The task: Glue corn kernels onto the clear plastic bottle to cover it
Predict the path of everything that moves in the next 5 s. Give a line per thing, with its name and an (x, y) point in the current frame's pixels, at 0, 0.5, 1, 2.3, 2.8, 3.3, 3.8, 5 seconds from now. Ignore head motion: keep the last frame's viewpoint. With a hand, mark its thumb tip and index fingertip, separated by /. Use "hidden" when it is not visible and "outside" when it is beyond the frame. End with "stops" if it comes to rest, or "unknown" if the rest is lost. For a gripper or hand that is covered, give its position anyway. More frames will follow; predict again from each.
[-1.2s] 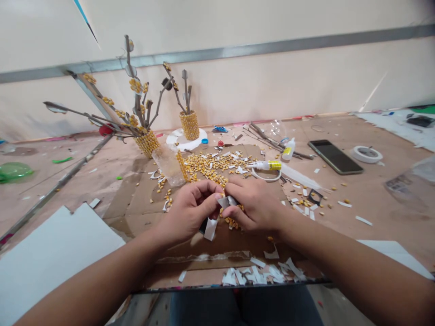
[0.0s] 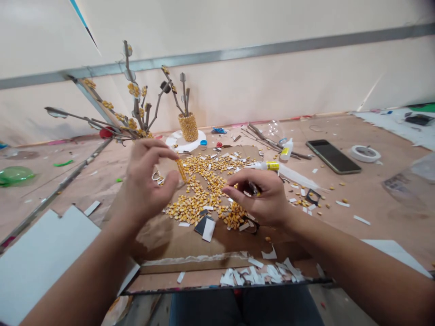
clear plastic bottle partly covered with corn kernels: (173, 168) (193, 172) (202, 186) (199, 184) (169, 169) stops
small utility knife: (250, 188) (248, 177) (245, 182) (244, 180) (248, 170) (248, 174) (247, 177) (243, 184)
left hand: (179, 172)/(179, 162) (182, 177)/(165, 178) (189, 189)/(176, 186) (186, 182)/(170, 179) (173, 170)/(163, 158) (161, 161)/(159, 151) (160, 180)/(157, 179) (157, 194)/(158, 193)
right hand: (223, 190)/(228, 192) (226, 184)/(225, 186) (221, 195)/(221, 196) (220, 190)/(229, 193) (228, 174)/(235, 183) (229, 176)/(235, 184) (228, 179)/(234, 187) (225, 186)/(232, 194)

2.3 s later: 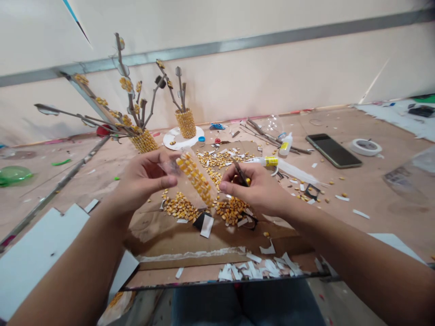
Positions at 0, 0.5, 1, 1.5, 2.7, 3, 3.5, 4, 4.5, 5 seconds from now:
clear plastic bottle partly covered with corn kernels: (194, 180) (165, 166) stops
small utility knife: (241, 176) (245, 166) (245, 170) (244, 173) (240, 180) (240, 179) (238, 182) (240, 227) (234, 197) (219, 203)
left hand: (181, 179)/(166, 176) (170, 167)/(159, 155) (157, 158)/(155, 148) (157, 177)/(155, 176) (155, 191)/(156, 190) (156, 189)/(155, 189) (136, 163)/(122, 175) (211, 218)/(205, 225) (220, 194)/(211, 199) (219, 196)/(212, 205)
right hand: (217, 187)/(226, 189) (225, 170)/(233, 179) (226, 172)/(232, 180) (225, 175)/(231, 183) (223, 182)/(229, 190) (223, 182)/(231, 190) (222, 184)/(224, 190) (217, 220)/(203, 216) (213, 205)/(222, 198) (210, 216)/(220, 204)

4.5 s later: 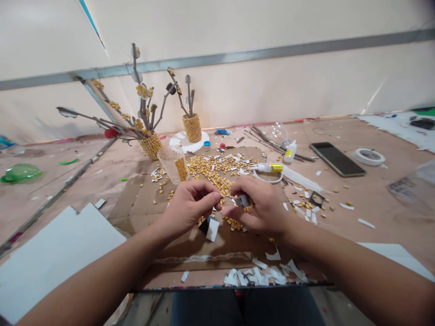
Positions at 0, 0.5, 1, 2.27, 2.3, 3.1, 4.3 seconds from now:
clear plastic bottle partly covered with corn kernels: (173, 165) (173, 165) (173, 165) (189, 172) (192, 175) (205, 185) (210, 185)
small utility knife: (243, 201) (227, 206) (244, 174) (249, 181) (248, 182) (248, 182) (247, 187)
left hand: (229, 197)/(219, 202) (229, 199)/(220, 208) (226, 208)/(223, 217) (181, 172)/(171, 173) (183, 173)/(173, 174) (197, 181)/(189, 182) (204, 180)/(194, 181)
right hand: (222, 208)/(230, 201) (220, 219)/(227, 208) (233, 184)/(244, 192) (228, 187)/(228, 190) (227, 189)/(228, 192) (226, 196)/(229, 198) (226, 196)/(234, 202)

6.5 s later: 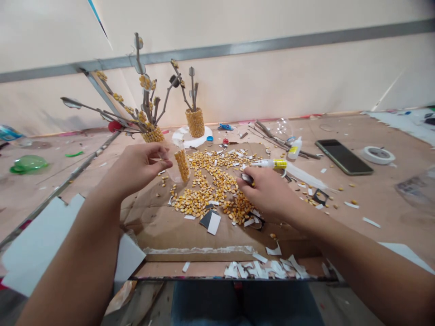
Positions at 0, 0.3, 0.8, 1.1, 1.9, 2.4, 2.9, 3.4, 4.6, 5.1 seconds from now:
clear plastic bottle partly covered with corn kernels: (185, 166) (173, 165) (173, 165) (173, 165) (173, 165) (173, 165) (173, 165) (173, 165) (173, 165) (192, 168)
small utility knife: (247, 178) (245, 179) (245, 182) (243, 183) (239, 186) (240, 203) (232, 196) (229, 199) (264, 180) (253, 174)
right hand: (242, 181)/(248, 187) (240, 183)/(240, 182) (236, 184)/(239, 186) (235, 185)/(239, 188) (230, 191)/(233, 192) (229, 196)/(224, 195) (222, 206)/(230, 198) (221, 211)/(227, 199) (231, 183)/(234, 185) (231, 183)/(231, 185)

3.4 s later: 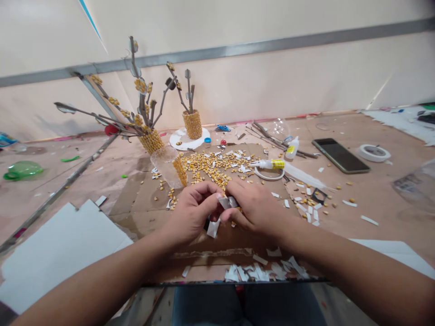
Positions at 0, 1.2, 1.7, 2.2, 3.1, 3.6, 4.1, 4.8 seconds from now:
clear plastic bottle partly covered with corn kernels: (169, 168) (169, 168) (189, 172) (205, 183) (207, 183) (208, 184) (210, 184) (211, 186)
small utility knife: (228, 202) (262, 182) (251, 176) (250, 180) (253, 181) (251, 181) (249, 182) (247, 185)
left hand: (227, 193)/(222, 203) (189, 177)/(191, 170) (175, 167)/(166, 171) (191, 174)/(181, 177) (192, 172)/(185, 174) (194, 173)/(185, 175) (198, 177)/(187, 177) (199, 178)/(188, 178)
right hand: (220, 215)/(226, 201) (229, 185)/(232, 188) (230, 186)/(229, 187) (227, 196)/(229, 197) (228, 200)/(232, 196) (228, 202)/(234, 189) (227, 212)/(234, 191) (228, 211)/(234, 192)

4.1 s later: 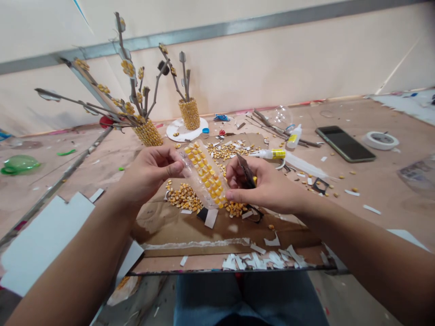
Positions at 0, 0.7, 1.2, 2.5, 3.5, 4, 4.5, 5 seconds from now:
clear plastic bottle partly covered with corn kernels: (204, 175) (206, 176) (167, 158) (157, 159) stops
small utility knife: (246, 172) (244, 175) (248, 171) (236, 197) (247, 184) (224, 184) (220, 189) (257, 163)
left hand: (191, 167)/(181, 167) (192, 168)/(182, 169) (166, 153)/(156, 157) (192, 177)/(196, 175) (229, 189)/(227, 192) (224, 181)/(218, 186) (226, 184)/(219, 190) (222, 185)/(218, 192)
right hand: (222, 203)/(231, 182) (224, 202)/(230, 183) (235, 181)/(238, 183) (244, 199)/(241, 202) (218, 192)/(222, 193) (222, 195)/(227, 188) (218, 198)/(225, 194) (233, 163)/(240, 167)

